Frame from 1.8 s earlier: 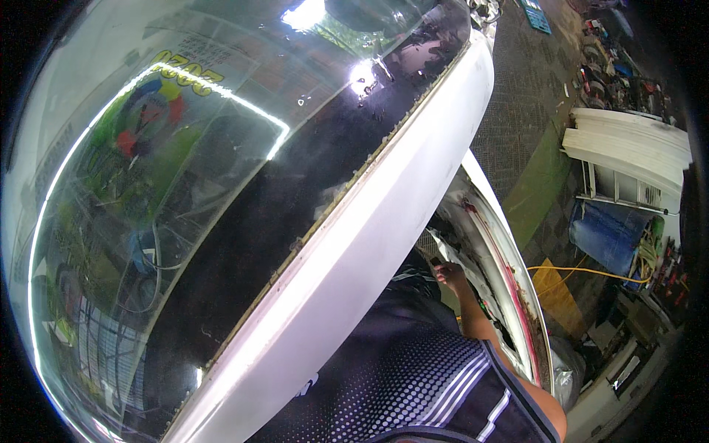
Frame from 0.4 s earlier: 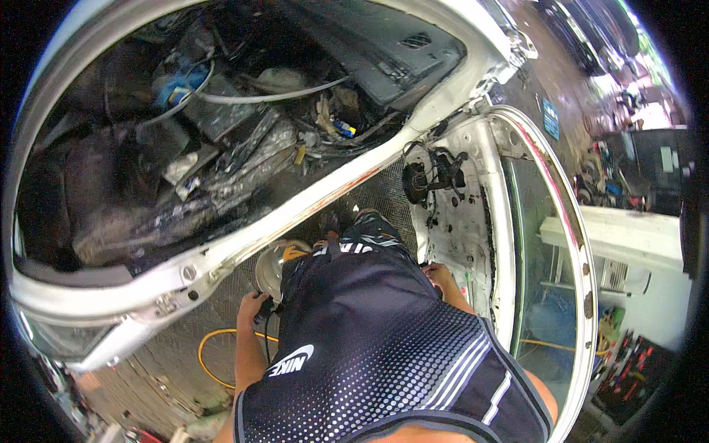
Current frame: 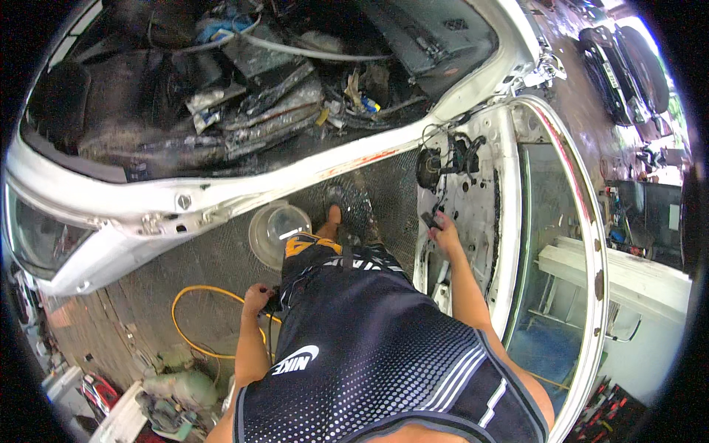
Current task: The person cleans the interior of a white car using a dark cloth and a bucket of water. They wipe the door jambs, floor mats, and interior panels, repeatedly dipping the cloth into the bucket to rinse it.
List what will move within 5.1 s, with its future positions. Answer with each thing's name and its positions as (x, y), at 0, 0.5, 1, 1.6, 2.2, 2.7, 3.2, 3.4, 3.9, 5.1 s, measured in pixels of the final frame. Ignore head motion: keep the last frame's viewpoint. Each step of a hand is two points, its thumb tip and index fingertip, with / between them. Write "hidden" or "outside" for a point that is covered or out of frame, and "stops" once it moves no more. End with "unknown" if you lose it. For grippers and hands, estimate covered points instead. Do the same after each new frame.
dark cloth: (271, 299) (257, 323) (296, 266) (293, 245) (341, 233) (334, 236) (352, 217) (365, 206) (362, 201) (338, 211)
small black sanding block: (430, 220) (399, 245) (301, 236) (376, 143) hidden hidden (361, 187) (349, 189) (347, 187) (324, 198)
left hand: (272, 292)/(265, 290) (249, 310)/(248, 307) (295, 278)/(290, 262) (289, 241)/(284, 238) (340, 229)/(335, 227) (331, 233)/(327, 232) (345, 208)/(343, 206) (355, 193)/(356, 199) (354, 189)/(353, 198) (329, 200)/(326, 210)
right hand: (433, 228)/(432, 217) (401, 252)/(403, 245) (300, 243)/(302, 243) (377, 150)/(381, 151) (455, 133)/(464, 129) (415, 140)/(422, 144) (358, 180)/(355, 182) (356, 184)/(347, 189) (446, 144)/(448, 143) (458, 140)/(456, 142)

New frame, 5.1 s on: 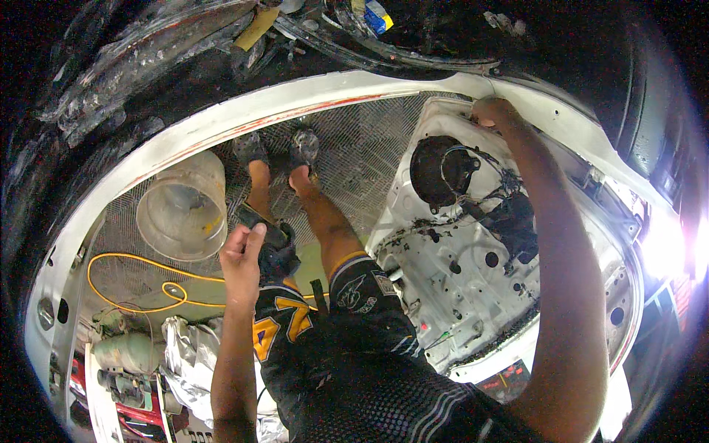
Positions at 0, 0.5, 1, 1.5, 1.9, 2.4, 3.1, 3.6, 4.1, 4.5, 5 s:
dark cloth: (277, 254) (268, 255) (256, 252) (257, 257) (310, 250) (338, 236) (305, 246) (303, 253) (277, 266) (293, 246) (265, 254)
small black sanding block: (249, 219) (241, 219) (233, 214) (233, 219) (294, 198) (377, 159) hidden hidden hidden hidden hidden
left hand: (260, 225)/(254, 247) (250, 227)/(249, 246) (237, 223)/(236, 238) (238, 226)/(237, 242) (305, 213)/(296, 221) (344, 196)/(346, 195) (295, 214)/(297, 211) (294, 224)/(297, 221) (263, 236)/(266, 232) (275, 222)/(279, 216) (246, 231)/(250, 224)
right hand: (485, 118)/(479, 115) (479, 114)/(480, 110) (473, 124)/(474, 121) (448, 103)/(451, 98) (303, 210)/(301, 207) (367, 170)/(359, 170) (541, 155)/(542, 151) (537, 155)/(529, 146) (558, 162)/(551, 152) (539, 156)/(526, 148) (538, 152)/(533, 145)

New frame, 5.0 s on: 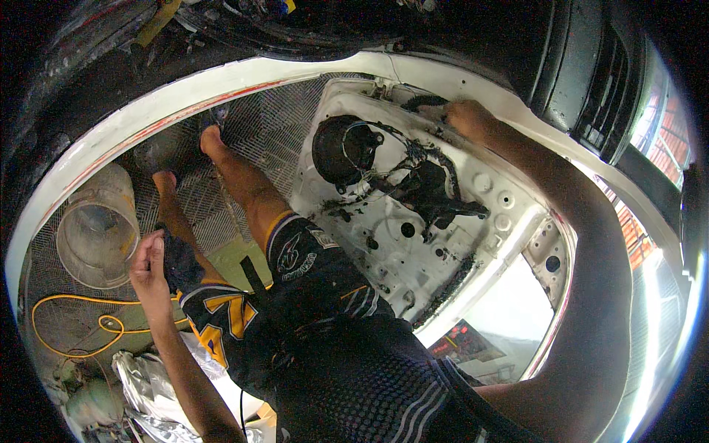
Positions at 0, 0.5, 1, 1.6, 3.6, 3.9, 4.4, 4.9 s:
dark cloth: (181, 264) (195, 256) (181, 261) (214, 263) (115, 242) (109, 196) (110, 263) (120, 314)
small black sanding block: hidden hidden hidden (443, 113) (98, 255) (96, 186) (96, 237) (88, 280)
left hand: (157, 242)/(161, 234) (175, 234)/(177, 229) (149, 244)/(155, 234) (175, 229)/(190, 238) (100, 260)/(96, 255) (97, 195)/(95, 194) (98, 240)/(99, 234) (90, 279)/(89, 273)
right hand: (445, 124)/(440, 118) (433, 115)/(435, 112) (473, 131)/(465, 127) (453, 128)/(451, 102) (116, 236)/(114, 226) (114, 185)/(106, 173) (97, 259)/(102, 259) (107, 323)/(99, 298)

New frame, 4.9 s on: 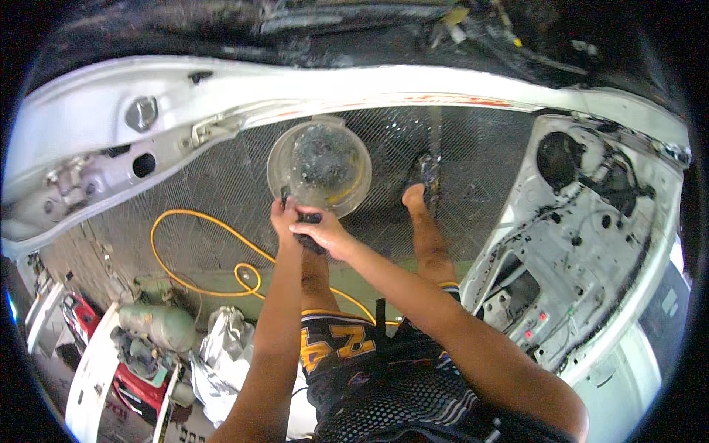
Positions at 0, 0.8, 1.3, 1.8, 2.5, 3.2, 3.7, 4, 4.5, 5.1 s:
dark cloth: (311, 233) (274, 206) (310, 110) (528, 122) (450, 268) (424, 323) (484, 271) (511, 235) (503, 224) (492, 209)
small black sanding block: (285, 197) (224, 259) (226, 362) (220, 286) (204, 297) (208, 289) (223, 265) (266, 233) (284, 298) (275, 320)
left hand: (289, 196)/(288, 194) (226, 264)/(227, 260) (228, 360)/(234, 364) (223, 284)/(232, 282) (207, 299)/(203, 305) (214, 289)/(213, 296) (228, 265)/(229, 271) (272, 239)/(268, 239) (288, 305)/(283, 300) (277, 321)/(276, 315)
right hand: (293, 229)/(295, 210) (243, 186)/(251, 173) (305, 91)/(306, 95) (526, 118)/(522, 123) (441, 260)/(452, 254) (411, 321)/(422, 319) (486, 258)/(491, 250) (512, 219)/(515, 219) (505, 203)/(507, 198) (479, 207)/(492, 192)

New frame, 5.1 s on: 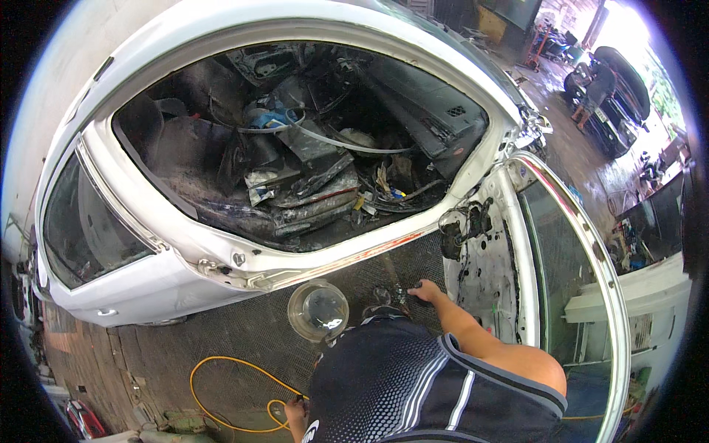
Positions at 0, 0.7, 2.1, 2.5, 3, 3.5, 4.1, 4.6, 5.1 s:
dark cloth: (420, 291) (425, 319) (376, 299) (261, 340) (326, 336) (384, 328) (432, 317) (354, 231) (225, 239)
small black sanding block: (298, 401) (289, 408) (302, 412) (249, 351) (314, 333) hidden hidden (334, 228) (213, 239)
grey sandpaper sheet: hidden hidden (75, 111) (75, 111) (75, 111) (75, 111) (79, 106) (36, 169) (222, 288)
left hand: (300, 400)/(299, 398) (290, 407)/(290, 406) (295, 409)/(294, 409) (254, 360)/(249, 355) (231, 346)/(223, 333) (75, 161)/(68, 153) (75, 120)/(72, 117) unknown
right hand: (407, 292)/(419, 284) (411, 322)/(426, 310) (371, 314)/(375, 304) (252, 349)/(253, 346) (310, 339)/(314, 335) (449, 359)/(448, 362) (430, 301)/(434, 303) (344, 224)/(349, 221) (210, 242)/(215, 239)

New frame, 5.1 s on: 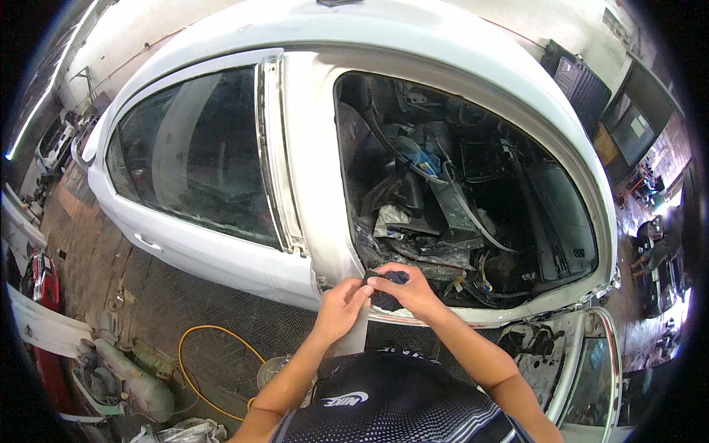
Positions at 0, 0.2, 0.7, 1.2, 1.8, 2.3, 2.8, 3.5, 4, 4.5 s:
dark cloth: (390, 288) (374, 276) (305, 45) (575, 171) (498, 319) (510, 316) (520, 308) (567, 251) (564, 250) (571, 250)
small black sanding block: (371, 278) (329, 287) (316, 295) (359, 282) (501, 292) (513, 298) (525, 288) (577, 229) (576, 229) (582, 229)
grey sandpaper sheet: (350, 327) (317, 330) (312, 340) (351, 327) (472, 320) (441, 303) (514, 285) (557, 228) (559, 230) (564, 230)
left hand: (368, 291)/(367, 285) (320, 291)/(323, 286) (308, 297)/(313, 295) (351, 283)/(353, 282) (497, 292)/(497, 290) (457, 260)/(447, 275) (541, 252)/(525, 254) (576, 218)/(572, 211) (581, 220)/(576, 212) (584, 219)/(579, 212)
right hand: (373, 283)/(374, 279) (386, 260)/(368, 251) (320, 64)/(303, 51) (580, 187)/(575, 173) (501, 300)/(494, 284) (512, 295)/(510, 293) (523, 285)/(518, 277) (578, 223)/(567, 228) (573, 222)/(565, 226) (581, 222)/(571, 225)

